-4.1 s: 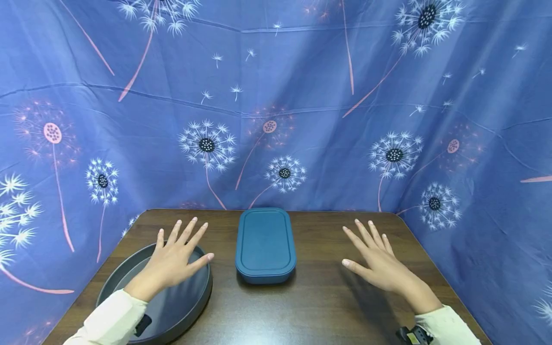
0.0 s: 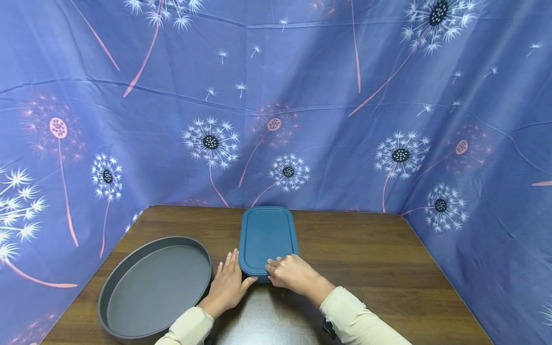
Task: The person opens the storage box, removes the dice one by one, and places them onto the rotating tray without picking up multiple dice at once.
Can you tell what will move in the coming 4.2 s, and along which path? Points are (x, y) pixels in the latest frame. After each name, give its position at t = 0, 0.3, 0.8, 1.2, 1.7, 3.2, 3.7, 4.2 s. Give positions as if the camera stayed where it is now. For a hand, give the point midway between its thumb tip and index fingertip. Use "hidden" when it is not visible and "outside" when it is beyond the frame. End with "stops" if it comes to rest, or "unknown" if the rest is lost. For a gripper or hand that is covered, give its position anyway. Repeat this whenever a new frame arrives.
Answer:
teal box lid: (269, 241) (269, 240) (269, 241) (269, 240) (269, 240) (271, 227) (271, 217) (294, 203)
right hand: (274, 276) (274, 276) (273, 276) (273, 275) (274, 276) (278, 245) (292, 228) (325, 213)

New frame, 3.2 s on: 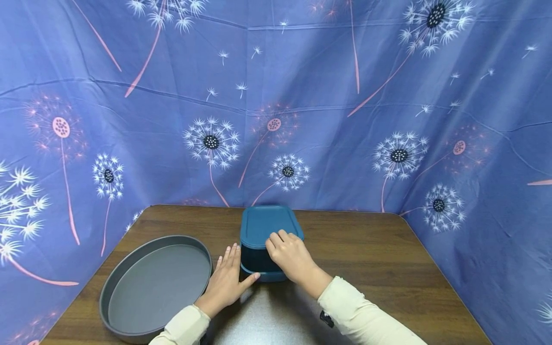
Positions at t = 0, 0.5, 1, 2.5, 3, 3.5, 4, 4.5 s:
teal box lid: (271, 226) (271, 216) (294, 202) (352, 257) (346, 252) (343, 252) stops
right hand: (278, 244) (291, 227) (324, 212) (372, 288) (363, 288) (357, 289) stops

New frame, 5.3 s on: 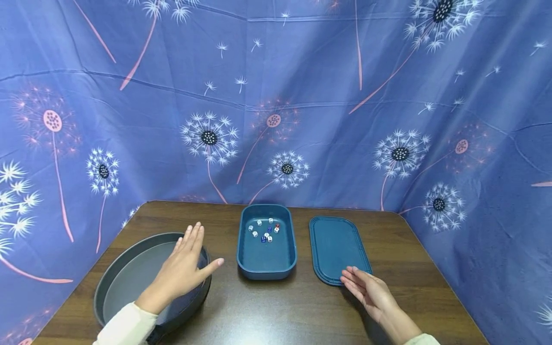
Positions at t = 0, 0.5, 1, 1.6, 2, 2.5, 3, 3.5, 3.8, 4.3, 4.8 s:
left hand: (215, 246) (137, 279) (116, 304) (114, 310) (114, 309) unknown
right hand: (356, 271) (350, 252) (344, 247) (333, 239) (308, 223) (281, 224) (276, 230) (273, 236) (273, 238) (273, 240) (272, 245)

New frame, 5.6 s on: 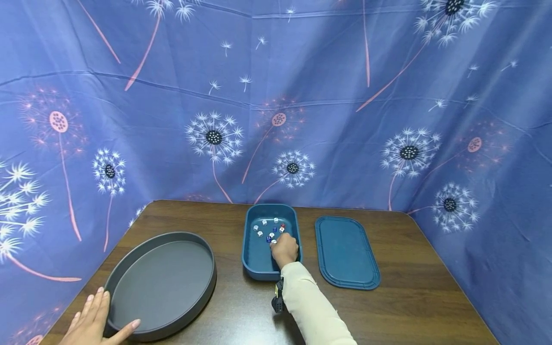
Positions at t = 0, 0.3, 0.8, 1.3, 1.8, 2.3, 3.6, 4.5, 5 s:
white die: (273, 241) (274, 243) (270, 234) (217, 238) (191, 270) (191, 280) (196, 286) stops
right hand: (278, 248) (279, 248) (273, 239) (221, 241) (194, 273) (193, 284) (232, 237) (273, 239) (272, 243)

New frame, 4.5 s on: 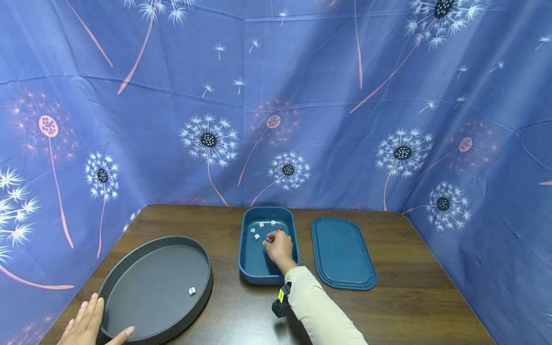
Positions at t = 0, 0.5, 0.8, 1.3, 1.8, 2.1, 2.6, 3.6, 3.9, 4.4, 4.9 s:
blue die: (265, 243) (265, 243) (266, 245) (265, 248) (264, 246) (257, 232) (219, 233) (183, 286) (182, 291) stops
right hand: (269, 241) (268, 245) (270, 249) (270, 253) (269, 250) (261, 237) (223, 237) (186, 291) (185, 295) (184, 295) (184, 289)

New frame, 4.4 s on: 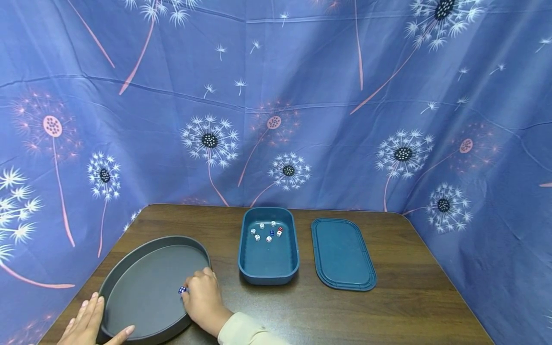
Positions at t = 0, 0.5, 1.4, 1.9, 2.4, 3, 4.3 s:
right hand: (185, 294) (184, 288) (237, 234) (264, 228) (271, 235) (271, 241) (273, 247)

